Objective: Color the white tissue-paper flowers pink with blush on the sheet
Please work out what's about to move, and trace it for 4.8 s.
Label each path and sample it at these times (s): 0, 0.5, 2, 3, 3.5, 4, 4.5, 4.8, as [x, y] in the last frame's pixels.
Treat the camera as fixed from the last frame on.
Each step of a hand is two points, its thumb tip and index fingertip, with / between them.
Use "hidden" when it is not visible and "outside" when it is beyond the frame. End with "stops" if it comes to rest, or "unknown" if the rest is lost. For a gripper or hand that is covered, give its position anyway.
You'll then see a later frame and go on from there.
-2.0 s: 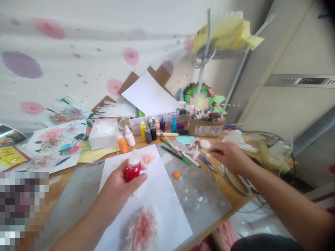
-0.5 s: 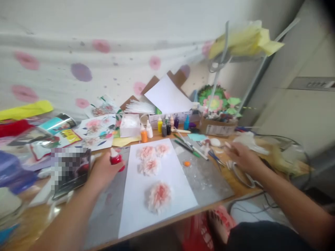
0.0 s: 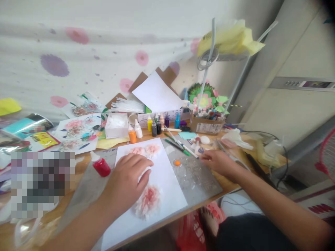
clear plastic paint palette: [190, 176] [190, 176] [148, 180] [150, 188] [157, 194] [152, 189] [155, 194] [156, 200]
thin blue paintbrush: [205, 156] [205, 156] [205, 156] [204, 156] [188, 144] [191, 157] [177, 179] [177, 179]
wooden craft stick: hidden hidden [189, 164] [189, 164] [189, 164] [189, 164] [183, 163] [180, 165]
left hand: [147, 170]/[153, 168] [176, 187]/[172, 191] [144, 165]/[146, 161] [147, 166]/[150, 162] [147, 174]/[154, 164] [144, 170]/[151, 161] [146, 172]/[154, 164] [146, 177]/[156, 167]
right hand: [203, 159]/[206, 164] [196, 164]/[198, 164] [212, 149]/[208, 150] [207, 149]/[206, 152] [189, 147]/[189, 148] [186, 155]/[180, 155] [189, 167]/[185, 166] [191, 168]/[191, 170]

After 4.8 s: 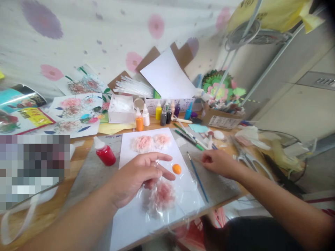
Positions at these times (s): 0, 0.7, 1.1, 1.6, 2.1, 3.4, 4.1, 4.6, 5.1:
clear plastic paint palette: [169, 195] [167, 208] [168, 209] [167, 206] [166, 203] stops
wooden craft stick: [195, 160] [192, 170] [189, 170] [189, 175] [188, 178] [197, 183] [197, 181] [198, 178] [193, 172]
left hand: [164, 172]/[172, 160] [164, 182]/[174, 169] [163, 184]/[174, 170] [163, 180]/[172, 169] [165, 175]/[171, 167] [161, 172]/[170, 164] [161, 173]/[170, 164] [161, 173]/[170, 164] [163, 177]/[171, 165]
right hand: [205, 163]/[204, 165] [203, 169]/[194, 170] [199, 169]/[193, 170] [197, 174]/[191, 174] [193, 177]/[190, 180] [208, 185]/[203, 183] [207, 182]/[204, 182] [209, 180]/[206, 179] [202, 172]/[199, 171]

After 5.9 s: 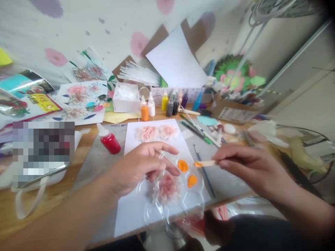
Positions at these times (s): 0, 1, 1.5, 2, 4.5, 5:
clear plastic paint palette: [170, 192] [170, 187] [174, 178] [179, 162] [208, 165] [208, 165]
wooden craft stick: [208, 163] [206, 161] [219, 159] [212, 140] [325, 122] [283, 123]
left hand: [165, 167]/[176, 155] [165, 166]/[176, 152] [166, 156]/[172, 146] [167, 148]/[166, 137] unknown
right hand: [218, 164]/[216, 163] [217, 161]/[215, 163] [225, 161]/[226, 162] [213, 146]/[211, 158] [319, 126]/[314, 129] [273, 125]/[270, 126]

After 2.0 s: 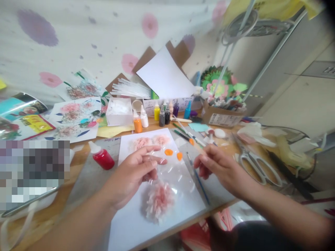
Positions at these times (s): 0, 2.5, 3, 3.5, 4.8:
red paint bottle: [104, 159] hidden hidden hidden [76, 193]
clear plastic paint palette: [170, 173] [201, 172] stops
wooden craft stick: [199, 148] [295, 123] [266, 124] [283, 106] [218, 189]
crumpled white wiping tissue: [253, 132] [253, 132] [250, 130] [252, 115] [197, 192]
right hand: [200, 155]/[200, 165] [291, 127]/[287, 129] [258, 127]/[257, 128] [281, 114]/[278, 119] [233, 206]/[227, 211]

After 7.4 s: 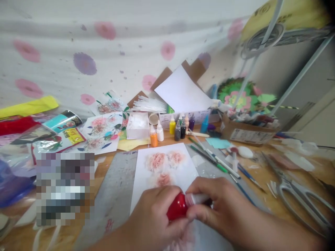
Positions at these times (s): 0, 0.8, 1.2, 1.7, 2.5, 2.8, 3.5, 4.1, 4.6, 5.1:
red paint bottle: [177, 207] [175, 202] [177, 204] [178, 210] [177, 211] [178, 211] [180, 205] [229, 186] [235, 185] [236, 184]
translucent nozzle cap: [195, 199] [193, 195] [194, 198] [195, 203] [196, 203] [198, 203] [237, 190] [311, 171] [324, 179] [269, 181]
left hand: [190, 214]/[182, 202] [186, 207]/[179, 197] [187, 209]/[181, 198] [192, 218]/[182, 207] [192, 221]/[182, 209] [193, 223]/[180, 213] [190, 213]/[185, 191] [218, 190]/[212, 176] [220, 189]/[216, 178] [222, 188]/[215, 178]
right hand: [184, 212]/[190, 209] [192, 195]/[199, 204] [191, 203]/[193, 193] [186, 211]/[191, 205] [192, 213]/[188, 204] [191, 214]/[189, 205] [238, 208]/[236, 191] [334, 188]/[311, 173] outside/[323, 179] [272, 189]/[269, 182]

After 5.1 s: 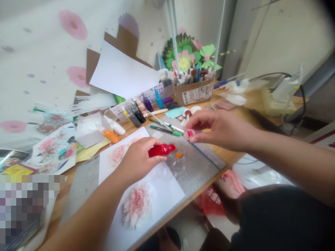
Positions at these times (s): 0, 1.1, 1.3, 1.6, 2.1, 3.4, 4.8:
red paint bottle: [160, 150] [163, 150] [163, 149] [162, 148] [162, 149] [155, 146] [153, 154]
translucent nozzle cap: [189, 134] [185, 136] [185, 135] [200, 121] [205, 127] [170, 135] [161, 147]
left hand: [166, 156]/[163, 149] [168, 155]/[162, 152] [167, 155]/[161, 152] [167, 155]/[162, 151] [167, 154]/[163, 150] [164, 153]/[162, 145] [161, 164]/[162, 157]
right hand: [188, 140]/[188, 134] [185, 141]/[184, 138] [184, 140]/[184, 136] [196, 129]/[197, 125] [203, 133]/[204, 130] [167, 142]/[168, 137] [155, 148]/[164, 146]

